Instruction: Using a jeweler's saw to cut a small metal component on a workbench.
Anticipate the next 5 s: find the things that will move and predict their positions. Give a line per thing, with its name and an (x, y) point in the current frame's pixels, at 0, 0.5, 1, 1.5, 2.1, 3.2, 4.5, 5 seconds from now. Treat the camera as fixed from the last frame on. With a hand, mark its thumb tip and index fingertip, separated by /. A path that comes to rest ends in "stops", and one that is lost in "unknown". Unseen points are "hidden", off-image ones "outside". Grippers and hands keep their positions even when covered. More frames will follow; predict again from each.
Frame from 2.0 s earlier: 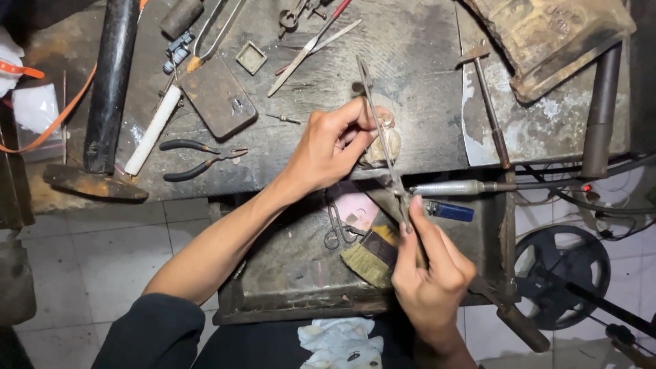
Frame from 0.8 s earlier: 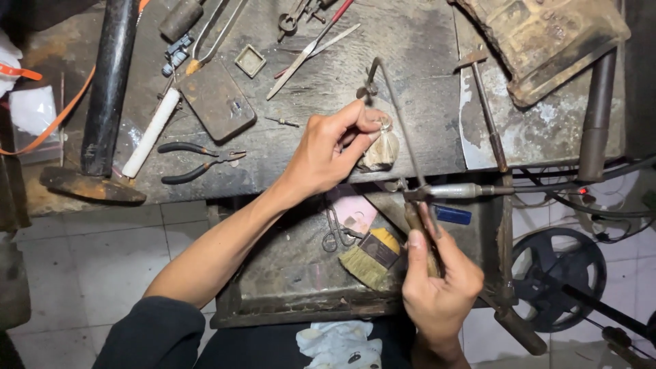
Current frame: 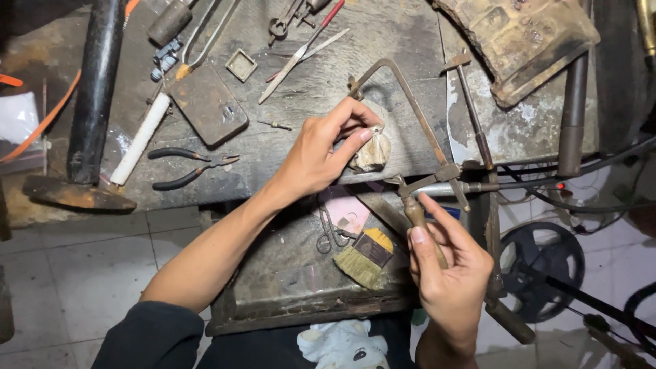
right hand: (416, 230)/(426, 197) (411, 223)/(422, 192) (410, 216)/(417, 185) (409, 216)/(413, 186) (412, 217)/(413, 189) (413, 228)/(415, 199) (416, 228)/(418, 197) (409, 233)/(415, 202)

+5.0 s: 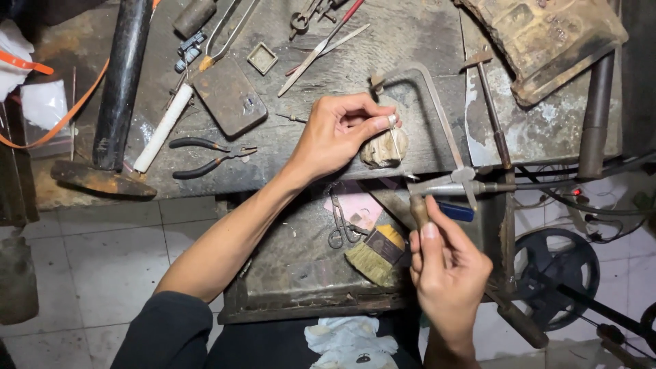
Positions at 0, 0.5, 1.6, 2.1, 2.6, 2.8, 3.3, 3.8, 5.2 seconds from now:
jeweler's saw with wooden handle: (452, 142) (450, 134) (453, 141) (454, 148) (460, 137) (460, 137) (457, 126) stops
left hand: (390, 121)/(393, 119) (390, 121)/(390, 122) (391, 121)/(392, 121) (392, 121)/(393, 119) (384, 123)/(407, 108) (386, 125)/(409, 116) (389, 126)/(409, 118) (388, 127)/(404, 121) (385, 128)/(387, 127)
right hand: (424, 229)/(430, 199) (422, 223)/(429, 191) (421, 229)/(430, 199) (420, 234)/(430, 204) (435, 225)/(440, 193) (436, 226)/(441, 193) (435, 219)/(446, 189) (430, 218)/(439, 189) (430, 212)/(441, 186)

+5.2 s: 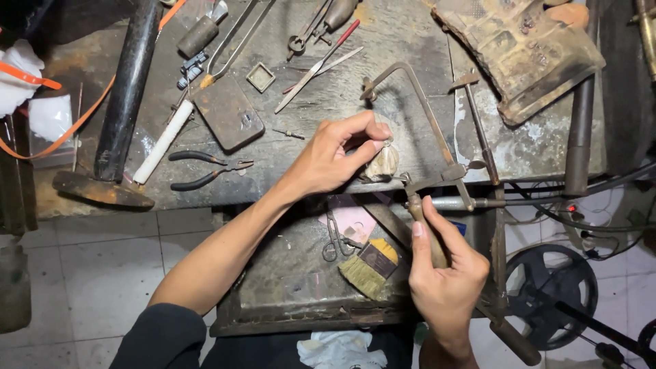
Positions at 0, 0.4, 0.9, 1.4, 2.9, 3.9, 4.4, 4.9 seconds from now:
jeweler's saw with wooden handle: (441, 142) (439, 141) (445, 153) (442, 151) (446, 166) (443, 166) (445, 167) (438, 162)
right hand: (419, 226)/(429, 201) (416, 224)/(427, 201) (421, 239)/(432, 214) (415, 235)/(426, 211) (420, 248)/(431, 226) (415, 246)/(426, 224) (420, 249)/(430, 227) (413, 249)/(426, 223)

